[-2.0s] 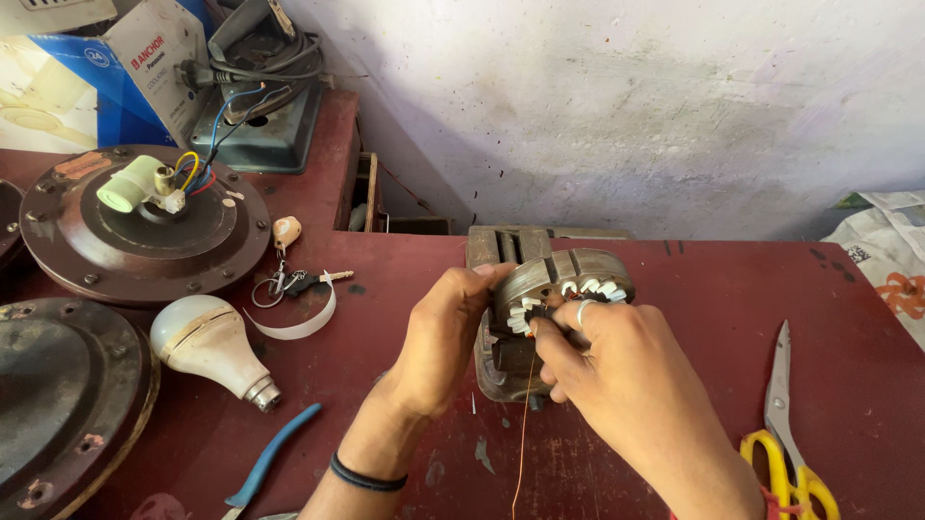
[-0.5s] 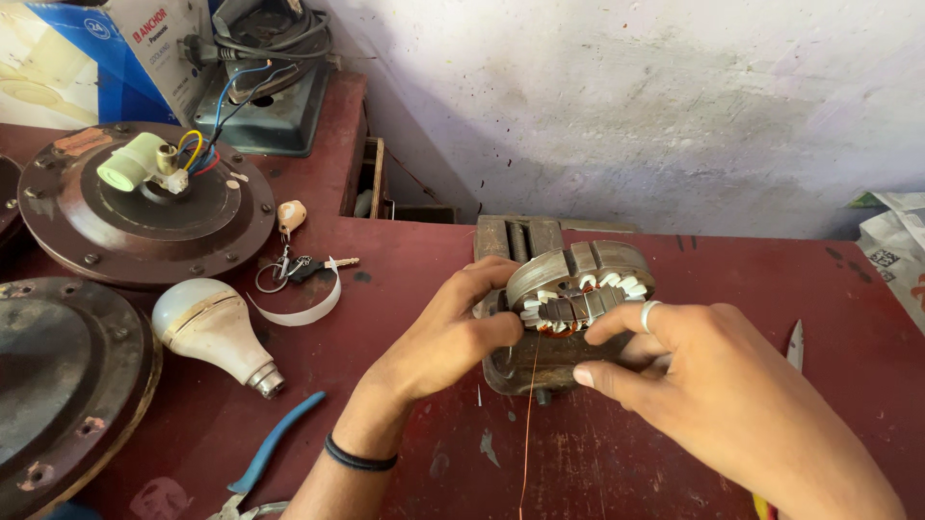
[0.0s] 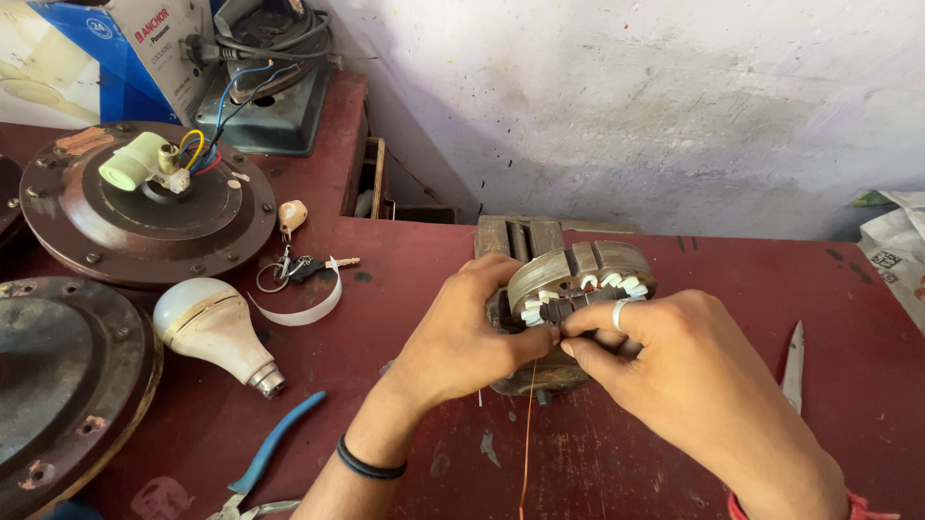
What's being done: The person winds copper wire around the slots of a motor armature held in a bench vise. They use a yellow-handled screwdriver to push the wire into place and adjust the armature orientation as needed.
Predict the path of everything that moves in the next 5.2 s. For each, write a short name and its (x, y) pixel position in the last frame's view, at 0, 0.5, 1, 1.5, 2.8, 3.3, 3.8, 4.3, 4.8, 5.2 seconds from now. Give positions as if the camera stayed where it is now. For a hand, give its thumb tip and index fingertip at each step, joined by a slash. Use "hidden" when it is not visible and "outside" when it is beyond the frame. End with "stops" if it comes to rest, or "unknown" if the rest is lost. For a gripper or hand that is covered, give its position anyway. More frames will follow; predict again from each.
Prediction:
thin copper wire: (528, 429) (527, 429) (532, 433) (525, 432) (523, 434) (525, 440) (526, 497) (520, 416) (522, 414) (530, 413)
left hand: (550, 338)/(543, 294) (535, 343)/(545, 289) (553, 339)/(546, 295) (564, 349)/(546, 286) (560, 341)/(563, 264) (557, 343)/(553, 276) (560, 338)/(553, 275) (559, 345)/(560, 271) (555, 335)/(553, 275) (559, 340)/(552, 277)
right hand: (573, 350)/(571, 330) (565, 345)/(567, 320) (580, 380)/(565, 339) (585, 373)/(575, 326) (578, 337)/(579, 293) (587, 399)/(589, 367) (510, 448)/(542, 449) (515, 459)/(556, 463) (518, 479)/(564, 485) outside

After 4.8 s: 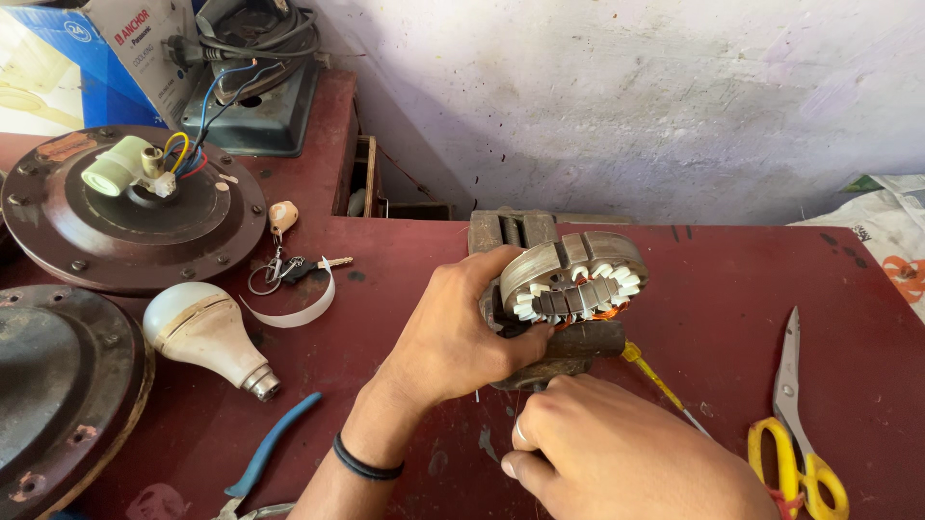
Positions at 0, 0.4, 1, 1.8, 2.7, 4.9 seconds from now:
thin copper wire: (516, 410) (524, 409) (576, 427) (515, 457) (517, 472) (516, 459)
left hand: (544, 330)/(540, 270) (549, 334)/(540, 272) (547, 345)/(548, 280) (538, 338)/(541, 283) (544, 333)/(542, 287) (557, 346)/(545, 279)
right hand: (513, 475)/(559, 479) outside (606, 391)/(588, 366) (565, 401)/(543, 332) (585, 421)/(544, 336) outside

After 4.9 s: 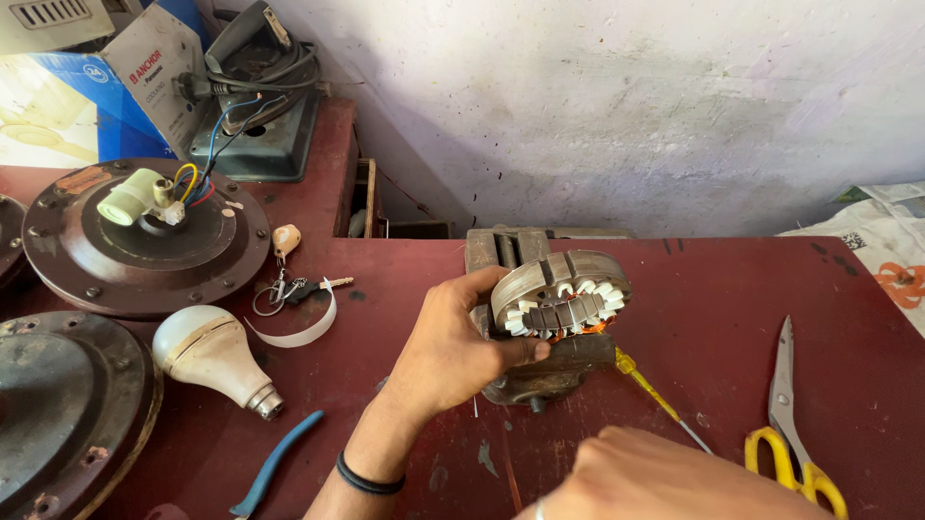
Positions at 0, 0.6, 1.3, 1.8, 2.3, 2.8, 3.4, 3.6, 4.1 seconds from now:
thin copper wire: (510, 465) (554, 440) (694, 310) (616, 406) (572, 475) (565, 473) (694, 460) (666, 459) (650, 454)
right hand: outside (616, 374)/(605, 400) (919, 347)/(895, 359) (910, 225)/(852, 236) (551, 418)/(512, 383) (535, 414)/(515, 390) (587, 346)/(580, 325) (578, 347)/(565, 309) (583, 344)/(580, 321)

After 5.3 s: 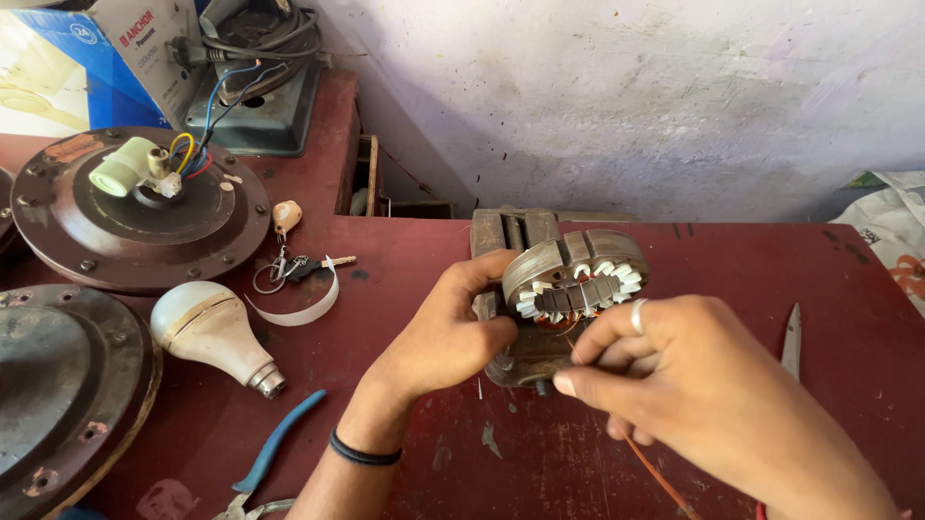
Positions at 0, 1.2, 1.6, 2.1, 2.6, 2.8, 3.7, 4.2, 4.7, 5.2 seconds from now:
thin copper wire: (650, 469) (691, 495) (544, 319) (550, 326) (541, 326) (542, 325) (556, 388) (540, 380) (530, 396) (525, 396)
left hand: (506, 332)/(549, 279) (498, 329)/(544, 275) (495, 324)/(538, 285) (516, 332)/(547, 271) (493, 318)/(532, 292) (490, 314)/(535, 288) (562, 349)/(548, 280) (543, 346)/(534, 279) (556, 337)/(543, 282) (564, 333)/(554, 284)
right hand: (574, 370)/(579, 363) (558, 335)/(556, 322) (548, 325)/(547, 310) (567, 356)/(562, 349) (557, 341)/(543, 322) (560, 341)/(544, 323) (557, 444)/(552, 432) (568, 435)/(547, 415) (551, 454)/(532, 442) (542, 455)/(521, 445)

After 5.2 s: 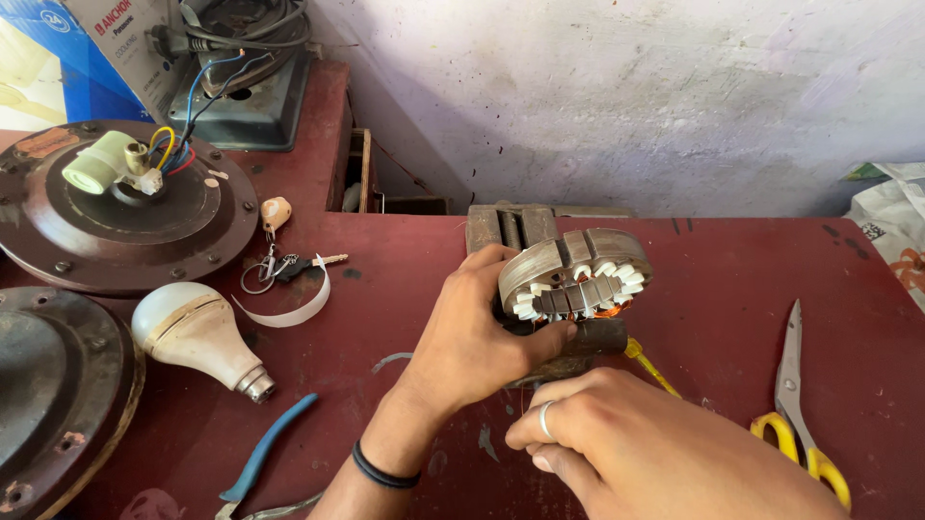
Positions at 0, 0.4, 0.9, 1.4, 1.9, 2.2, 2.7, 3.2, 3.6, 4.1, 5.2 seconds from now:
thin copper wire: (523, 402) (523, 401) (520, 399) (516, 413) (512, 423) (504, 447) stops
left hand: (564, 336)/(553, 285) (558, 343)/(550, 284) (554, 334)/(545, 275) (556, 331)/(544, 280) (542, 338)/(543, 282) (543, 339)/(541, 281) (541, 347)/(548, 269) (548, 345)/(548, 265) (546, 337)/(533, 285) (547, 339)/(532, 293) (542, 338)/(541, 286)
right hand: (541, 462)/(519, 451) (539, 465)/(518, 456) (544, 477)/(518, 468) outside/(497, 517) outside (550, 429)/(534, 389) (554, 327)/(546, 291) (547, 325)/(545, 292) (553, 323)/(558, 280) (550, 319)/(560, 291) (558, 330)/(556, 278)

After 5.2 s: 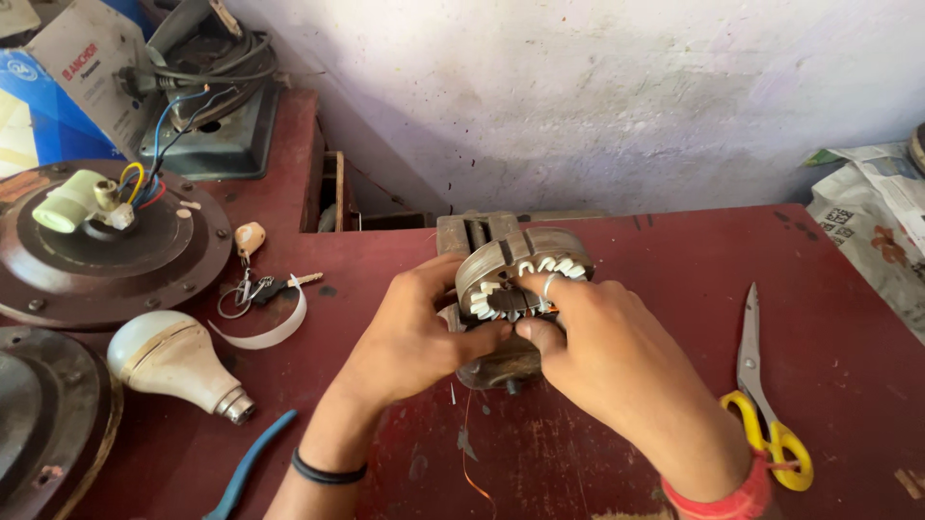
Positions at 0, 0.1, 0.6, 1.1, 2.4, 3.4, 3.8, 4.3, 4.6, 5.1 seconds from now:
thin copper wire: (465, 441) (465, 441) (465, 441) (450, 422) outside outside outside (542, 495) outside (521, 362)
left hand: (502, 334)/(499, 287) (498, 337)/(502, 287) (504, 332)/(506, 275) (503, 341)/(506, 275) (432, 348)/(438, 358) outside outside (486, 506)/outside (474, 428)/(498, 458) (501, 352)/(503, 358)
right hand: (517, 326)/(513, 278) (525, 359)/(515, 290) (498, 502)/(482, 489) outside/(542, 506) (497, 386)/(512, 379) (510, 380)/(510, 357) (515, 401)/(512, 370) (514, 386)/(511, 358) (517, 379)/(510, 356) (533, 338)/(528, 332)

